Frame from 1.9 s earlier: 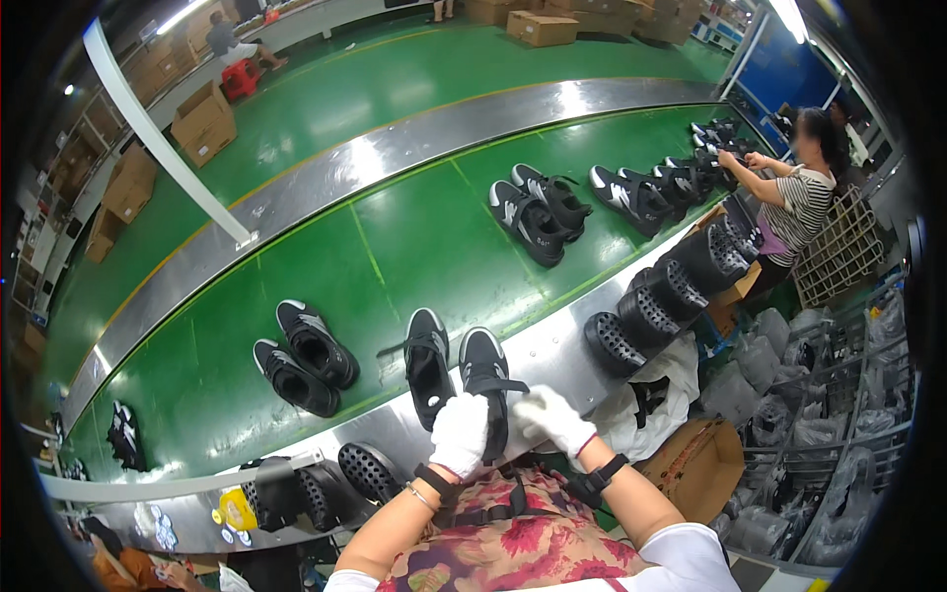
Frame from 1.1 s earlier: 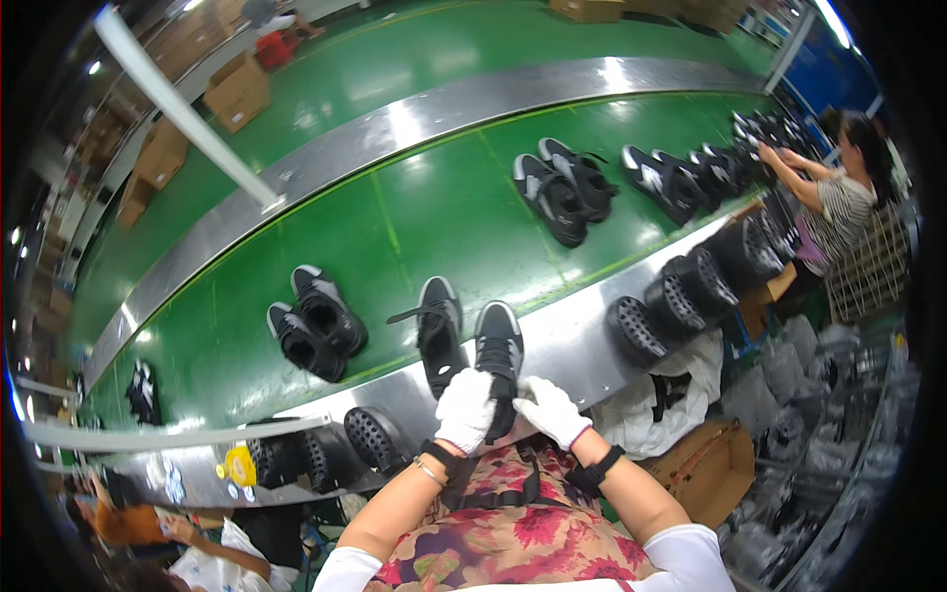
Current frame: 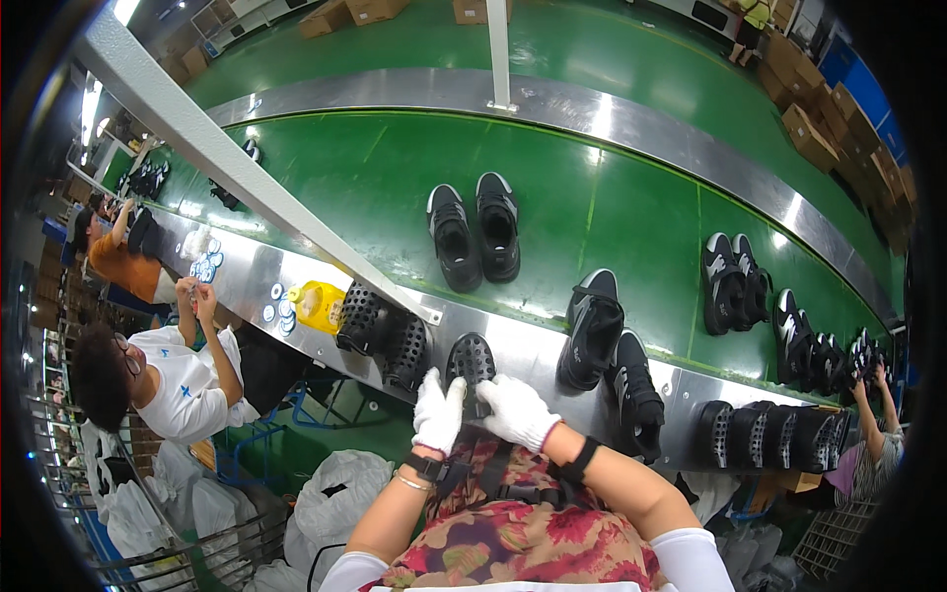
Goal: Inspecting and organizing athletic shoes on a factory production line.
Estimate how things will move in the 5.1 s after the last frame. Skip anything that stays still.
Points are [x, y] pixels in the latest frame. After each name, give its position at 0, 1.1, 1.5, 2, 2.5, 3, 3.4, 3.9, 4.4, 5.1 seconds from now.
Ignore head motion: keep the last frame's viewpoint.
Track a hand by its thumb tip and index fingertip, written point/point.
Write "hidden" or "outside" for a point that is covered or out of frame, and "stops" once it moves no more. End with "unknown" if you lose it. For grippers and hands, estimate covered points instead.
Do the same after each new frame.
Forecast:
black and gray strap sneaker: [592, 329] [582, 353] [577, 351] [566, 354] [567, 358] [567, 359] [568, 359] [568, 366] [566, 366] [573, 358]
black perforated shoe insert: [471, 370] [629, 448] [603, 421] [569, 400] hidden hidden hidden hidden hidden hidden
left hand: [458, 384]/[430, 369] [583, 430]/[583, 413] [568, 386]/[572, 376] [562, 386]/[567, 375] [566, 395]/[573, 383] [567, 399]/[579, 384] [567, 399]/[572, 382] [529, 374]/[517, 351] [540, 382]/[540, 379] [555, 399]/[543, 358]
right hand: [485, 417]/[483, 397] [631, 471]/[643, 454] [615, 441]/[627, 428] [564, 400]/[591, 384] [578, 395]/[589, 380] [598, 375]/[599, 365] [594, 379]/[593, 367] [587, 381]/[584, 367] [583, 378]/[582, 365] [575, 397]/[581, 381]

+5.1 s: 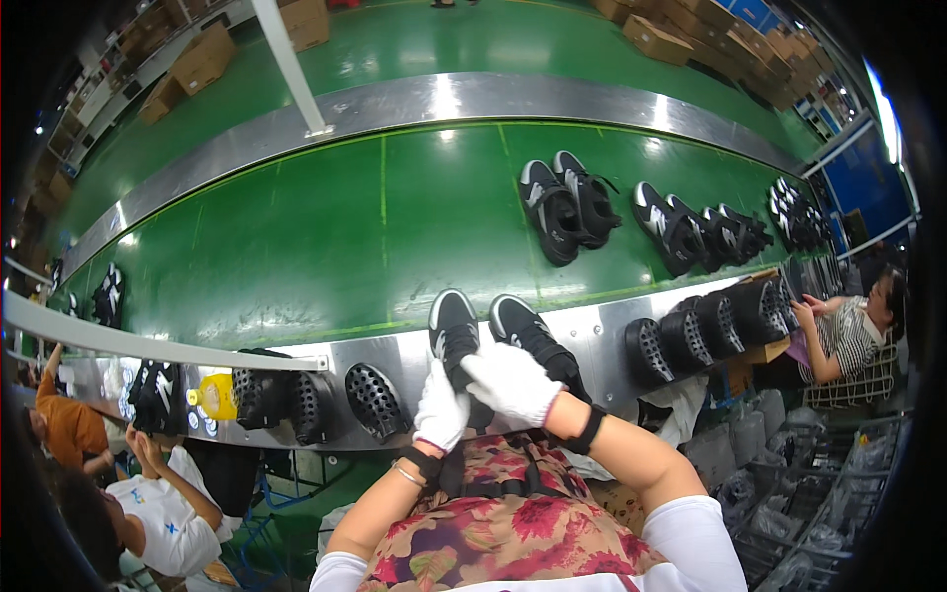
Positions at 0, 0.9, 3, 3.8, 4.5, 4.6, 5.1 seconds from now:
black and gray strap sneaker: [457, 348] [395, 257] [343, 273] stops
black and gray strap sneaker: [534, 342] [425, 232] [377, 247] stops
black and gray strap sneaker: [549, 212] [549, 212] [472, 292] [443, 288] stops
black and gray strap sneaker: [586, 198] [586, 198] [529, 296] stops
left hand: [464, 391]/[435, 358] [378, 287]/[348, 281] [501, 363]/[506, 334] [522, 217]/[522, 218] [529, 313]/[523, 304] [470, 332]/[467, 308] [518, 363]/[525, 331]
right hand: [473, 385]/[472, 368] [440, 277]/[442, 262] [669, 313]/[669, 299] [418, 443]/[399, 421] [493, 427]/[477, 420] [543, 398]/[529, 391] [645, 392]/[656, 359]

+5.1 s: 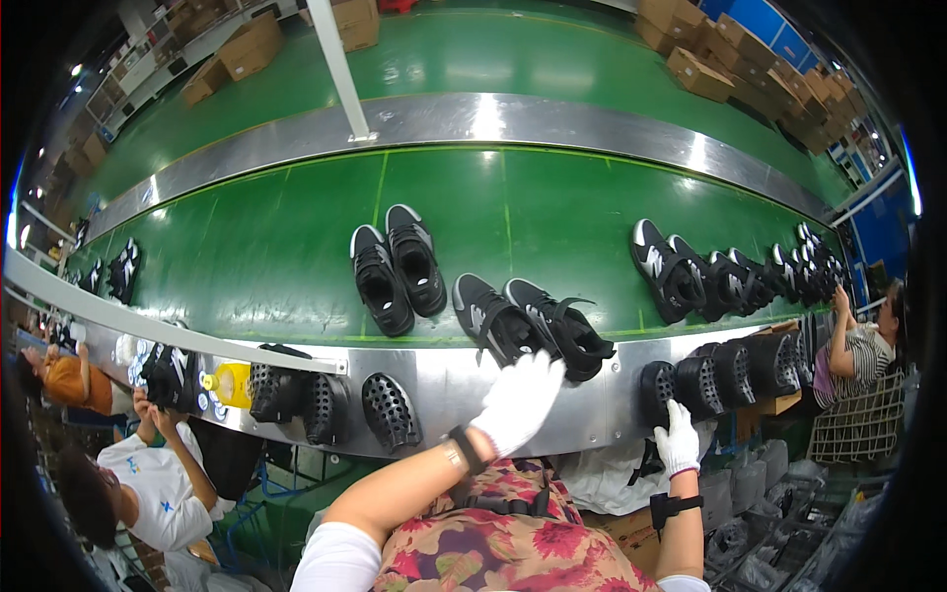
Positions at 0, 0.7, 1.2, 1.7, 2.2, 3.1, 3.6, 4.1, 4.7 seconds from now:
black and gray strap sneaker: [493, 318] [525, 316] [535, 367] [553, 358] stops
black and gray strap sneaker: [559, 327] [564, 330] [576, 388] [574, 376] [586, 366] [579, 363] [570, 364] [575, 370] [577, 371]
black perforated shoe insert: [658, 388] [644, 384] [633, 380] [641, 385] [551, 403] [584, 443] hidden hidden hidden
stack of black perforated shoe inserts: [657, 394] [645, 389] [632, 385] stops
left hand: [542, 392]/[552, 362] [553, 381]/[559, 376] [505, 439]/[531, 422] [555, 439]/[549, 432] [549, 394]/[553, 374] [561, 393]/[557, 387] [573, 390]/[569, 380] [586, 362]/[576, 354] [562, 349]/[555, 348]
right hand: [659, 431]/[673, 400] [635, 419]/[657, 397] [642, 425]/[656, 398] [645, 422]/[645, 409] [565, 465]/[572, 438] [589, 468]/[600, 449] [565, 400]/[577, 399] [527, 429]/[538, 412] [522, 430]/[533, 427]

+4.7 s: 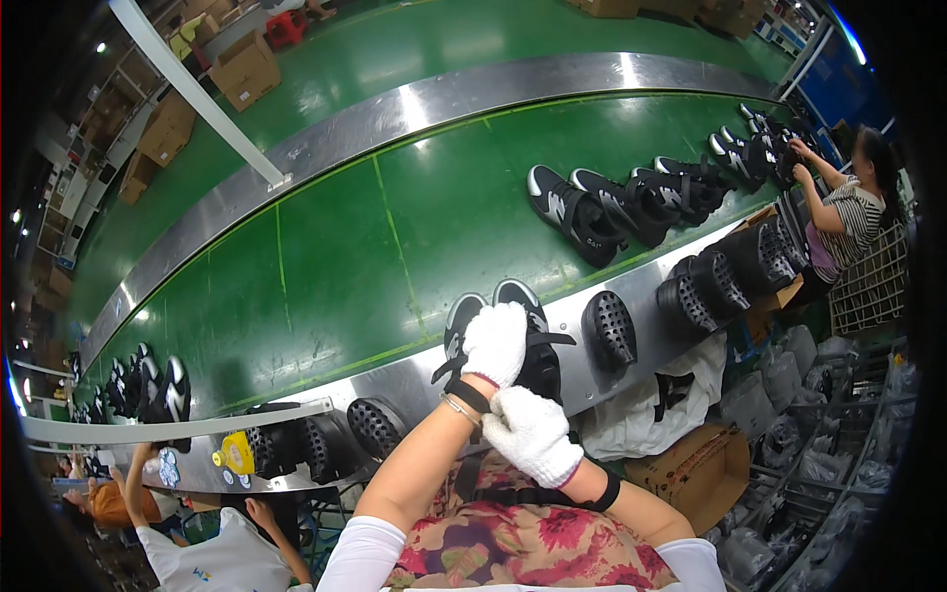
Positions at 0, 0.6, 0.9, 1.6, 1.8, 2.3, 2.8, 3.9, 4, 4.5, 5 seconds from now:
black and gray strap sneaker: [460, 337] [460, 337] [460, 337] [460, 337] [460, 337] [460, 337] [460, 337] [460, 337] [460, 337] [467, 356] [437, 358]
left hand: [516, 322]/[510, 322] [519, 315]/[516, 305] [499, 297]/[511, 296] [520, 304]/[526, 295] [521, 324]/[521, 310] [546, 375]/[533, 347] [531, 362]/[502, 339] [505, 384]/[506, 369] [505, 383]/[506, 369] [467, 398]/[450, 369] [460, 393]/[450, 395]
right hand: [488, 419]/[499, 412] [499, 426]/[507, 419] [515, 408]/[514, 394] [482, 435]/[466, 414] [516, 414]/[505, 395] [570, 351]/[574, 339] [532, 361]/[542, 358] [545, 375]/[544, 372] [542, 375]/[541, 372] [559, 364]/[562, 342] [492, 372]/[479, 366]

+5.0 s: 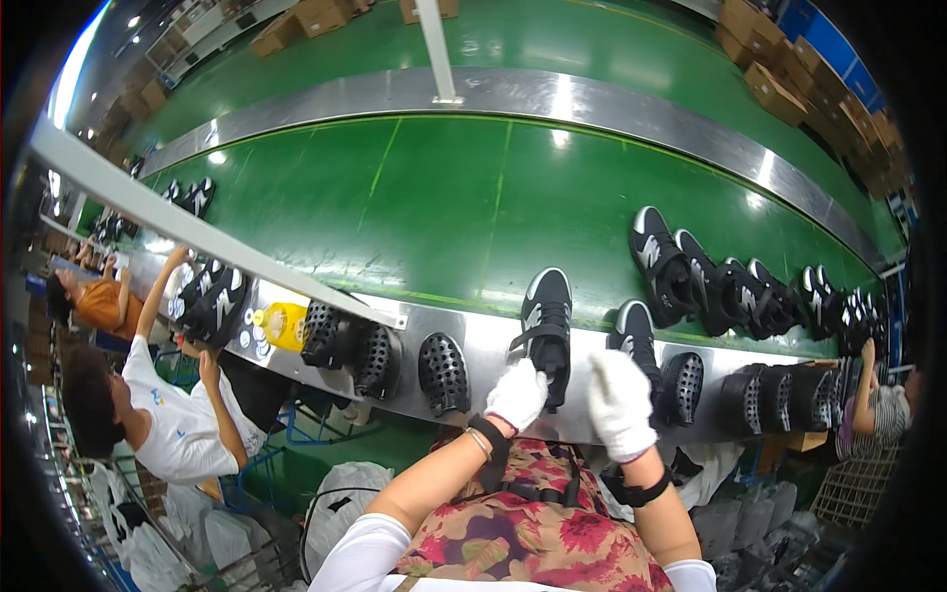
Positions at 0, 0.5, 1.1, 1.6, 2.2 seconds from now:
black and gray strap sneaker: [546, 333] [545, 332] [545, 332] [539, 328] [579, 328]
black perforated shoe insert: [444, 374] [444, 366] [516, 374] [581, 403] hidden
left hand: [539, 375]/[526, 372] [439, 378]/[420, 367] [507, 370]/[508, 359] [534, 352]/[532, 358] [579, 352]/[580, 340]
right hand: [599, 371]/[595, 359] [459, 412]/[455, 388] [520, 415]/[541, 366] [590, 426]/[597, 399] [611, 417]/[610, 400]

